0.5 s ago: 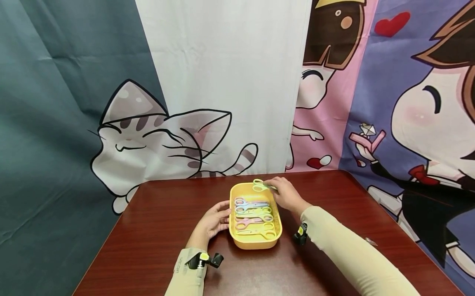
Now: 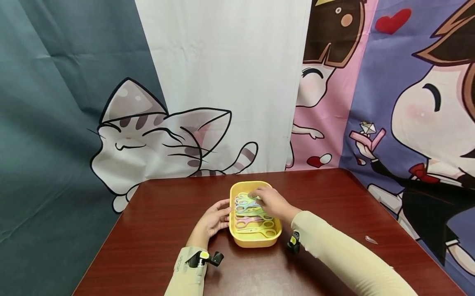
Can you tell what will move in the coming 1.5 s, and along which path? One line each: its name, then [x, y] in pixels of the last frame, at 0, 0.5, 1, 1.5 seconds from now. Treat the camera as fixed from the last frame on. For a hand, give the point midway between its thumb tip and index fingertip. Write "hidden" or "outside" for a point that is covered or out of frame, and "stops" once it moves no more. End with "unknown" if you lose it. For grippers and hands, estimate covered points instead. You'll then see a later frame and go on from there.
light green scissors: [249, 199] [247, 215] [245, 223] [246, 225]
right hand: [252, 201] [249, 215] [251, 223] [251, 224]

